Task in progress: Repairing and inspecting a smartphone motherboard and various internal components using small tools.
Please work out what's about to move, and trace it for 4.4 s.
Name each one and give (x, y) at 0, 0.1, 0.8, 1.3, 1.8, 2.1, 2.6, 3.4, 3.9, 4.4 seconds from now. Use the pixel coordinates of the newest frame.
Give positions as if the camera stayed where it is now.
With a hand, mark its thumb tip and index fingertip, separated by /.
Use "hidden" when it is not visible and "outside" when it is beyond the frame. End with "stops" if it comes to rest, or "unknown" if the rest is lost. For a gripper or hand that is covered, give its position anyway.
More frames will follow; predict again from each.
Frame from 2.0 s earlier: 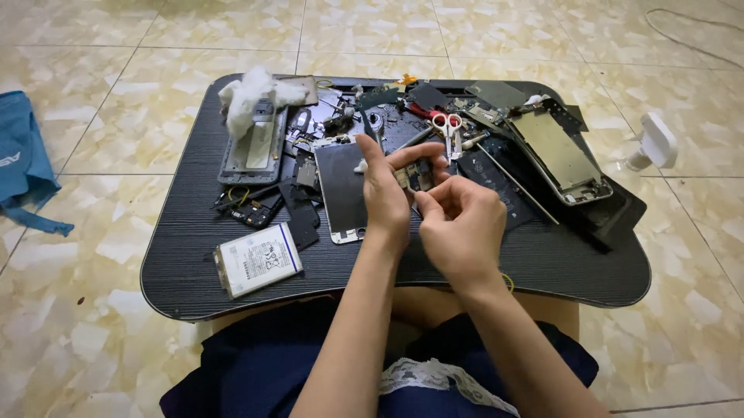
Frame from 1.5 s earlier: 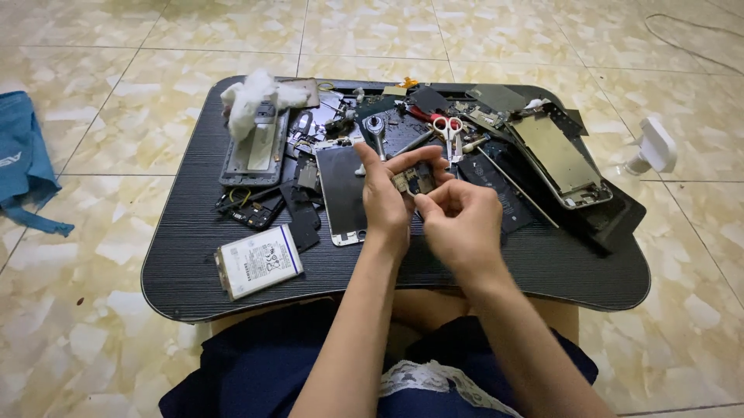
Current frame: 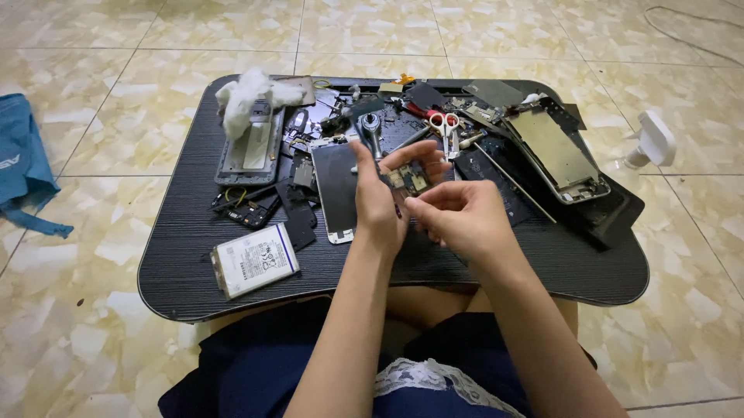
smartphone motherboard: (405, 180) (401, 178) (401, 179) (403, 179) (402, 181) (409, 177) (414, 177) (311, 166) (294, 172) (312, 173)
metal tweezers: (409, 195) (411, 193) hidden hidden hidden hidden hidden (466, 189) (462, 203) (459, 202)
left hand: (344, 143)/(431, 143) (339, 147)/(426, 143) (340, 153)/(421, 145) (339, 157)/(422, 145) (341, 154)/(426, 148) (346, 144)/(438, 148) (364, 142)/(436, 152) (235, 149)/(318, 128) (218, 148)/(305, 138) (241, 149)/(321, 135)
right hand: (414, 206)/(416, 207) (417, 200)/(421, 200) (409, 192)/(420, 199) (410, 190)/(422, 204) (407, 194)/(416, 210) (417, 192)/(416, 207) (420, 189)/(427, 207) (469, 196)/(467, 192) (445, 206)/(457, 209) (434, 203)/(456, 210)

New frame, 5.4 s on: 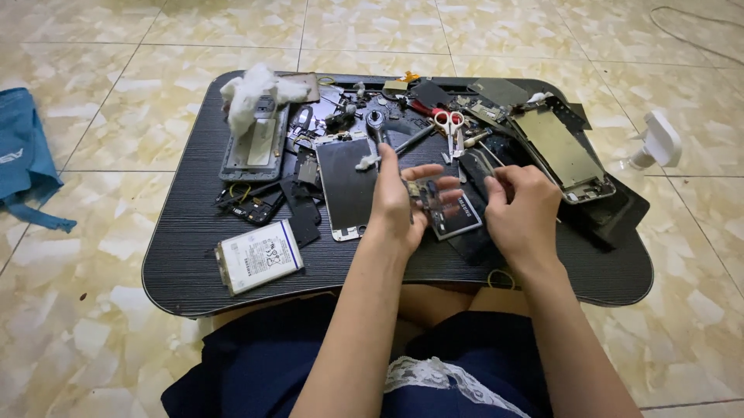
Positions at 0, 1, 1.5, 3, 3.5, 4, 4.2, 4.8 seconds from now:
smartphone motherboard: (421, 192) (332, 174) (367, 170) (379, 172) (380, 170) (382, 171) (380, 172) (388, 174)
metal tweezers: (493, 163) (481, 163) (391, 189) (384, 201) (383, 198) (384, 199) (381, 197) (390, 199)
left hand: (372, 146)/(435, 167) (264, 154)/(332, 140) (292, 152)/(365, 129) (304, 157)/(389, 133) (305, 150)/(398, 132) (314, 144)/(406, 138) (313, 147)/(402, 140) (325, 145)/(411, 143)
right hand: (490, 178)/(490, 176) (484, 172)/(479, 183) (399, 196)/(397, 212) (407, 212)/(398, 221) (399, 209)/(395, 223) (396, 208)/(391, 225) (394, 208)/(393, 218) (405, 207)/(393, 225)

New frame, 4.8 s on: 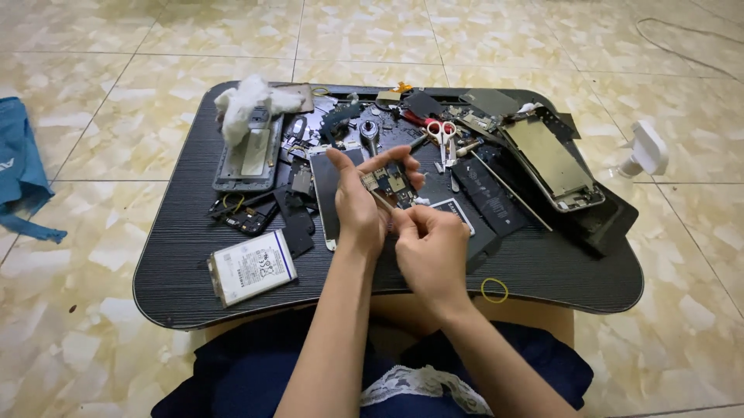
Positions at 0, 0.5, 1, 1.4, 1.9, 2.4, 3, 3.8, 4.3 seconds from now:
left hand: (322, 151)/(407, 149) (322, 152)/(409, 148) (315, 158)/(403, 148) (319, 157)/(404, 150) (319, 155)/(404, 148) (321, 154)/(409, 154) (327, 151)/(405, 153) (319, 155)/(398, 155) (339, 151)/(404, 166)

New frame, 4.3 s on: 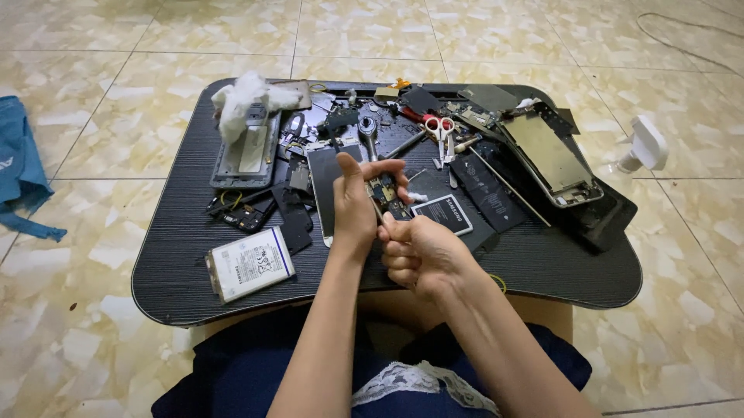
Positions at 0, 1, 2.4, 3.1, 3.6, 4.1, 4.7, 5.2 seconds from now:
smartphone motherboard: (382, 189) (406, 191) (406, 179) (390, 175) (388, 173) (401, 176) (405, 180) (399, 176)
metal tweezers: (378, 211) (409, 206) (421, 176) (409, 183) (405, 187) (408, 184) (411, 191) (405, 192)
left hand: (336, 151)/(402, 166) (375, 152)/(422, 174) (369, 142)/(431, 155) (335, 142)/(403, 148) (333, 140)/(405, 146) (357, 134)/(420, 150) (359, 138)/(428, 155) (357, 146)/(424, 152)
right hand: (384, 214)/(386, 235) (422, 210)/(424, 227) (413, 179)/(411, 187) (424, 188)/(416, 201) (419, 192)/(420, 204) (415, 184)/(419, 200) (419, 188)/(412, 206) (416, 193)/(401, 207)

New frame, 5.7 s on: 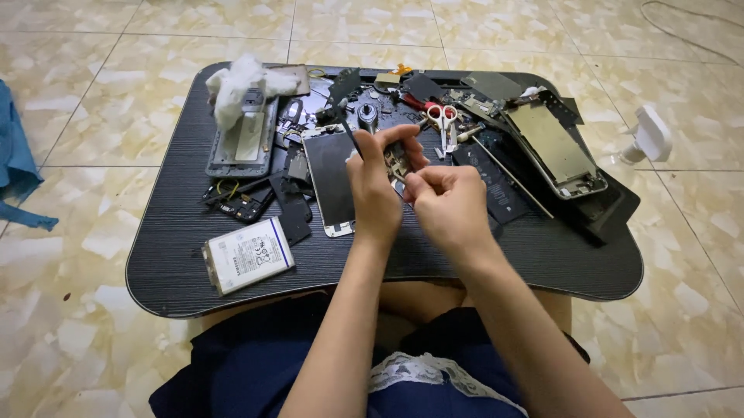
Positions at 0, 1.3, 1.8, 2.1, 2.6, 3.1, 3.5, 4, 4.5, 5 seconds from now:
smartphone motherboard: (394, 160) (403, 163) (402, 166) (404, 167) (402, 176) (395, 182) (362, 170) (370, 169) (375, 168) (381, 170)
metal tweezers: (401, 178) hidden hidden hidden hidden (449, 147) (456, 154) (450, 140) (461, 125) (403, 166)
left hand: (349, 134)/(419, 134) (358, 126)/(431, 132) (355, 125)/(427, 133) (360, 129)/(435, 136) (361, 125)/(437, 150) (342, 128)/(424, 159) (306, 128)/(380, 145) (320, 123)/(389, 144) (313, 133)/(393, 134) (322, 133)/(402, 137)
right hand: (413, 177)/(403, 197) (426, 169)/(425, 188) (420, 171)/(419, 193) (416, 177)/(416, 195) (414, 179)/(425, 199) (449, 153)/(451, 167) (470, 157)/(472, 161) (458, 144)/(465, 151) (462, 133)/(465, 142) (407, 173)/(411, 170)

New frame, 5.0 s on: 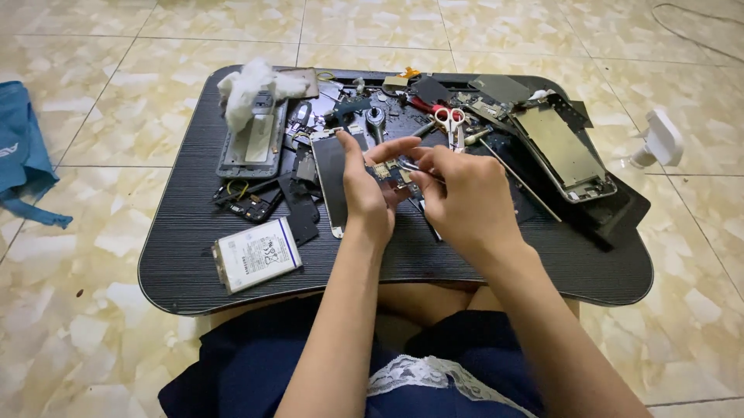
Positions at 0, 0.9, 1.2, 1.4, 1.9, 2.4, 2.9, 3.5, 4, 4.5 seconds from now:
metal tweezers: (412, 167) (449, 162) (426, 180) (421, 190) (418, 192) (414, 187) (408, 197) (415, 195) (414, 196) (409, 193)
left hand: (332, 134)/(411, 139) (335, 137)/(417, 147) (332, 139)/(416, 146) (338, 135)/(423, 148) (346, 133)/(435, 154) (344, 135)/(432, 148) (334, 135)/(423, 150) (341, 135)/(422, 148) stops
right hand: (416, 174)/(420, 172) (453, 173)/(446, 163) (441, 190)/(434, 199) (434, 202)/(427, 208) (430, 203)/(427, 214) (420, 199)/(422, 209) (421, 207)/(413, 231) (430, 206)/(424, 232) (429, 207)/(422, 231) (423, 203)/(413, 227)

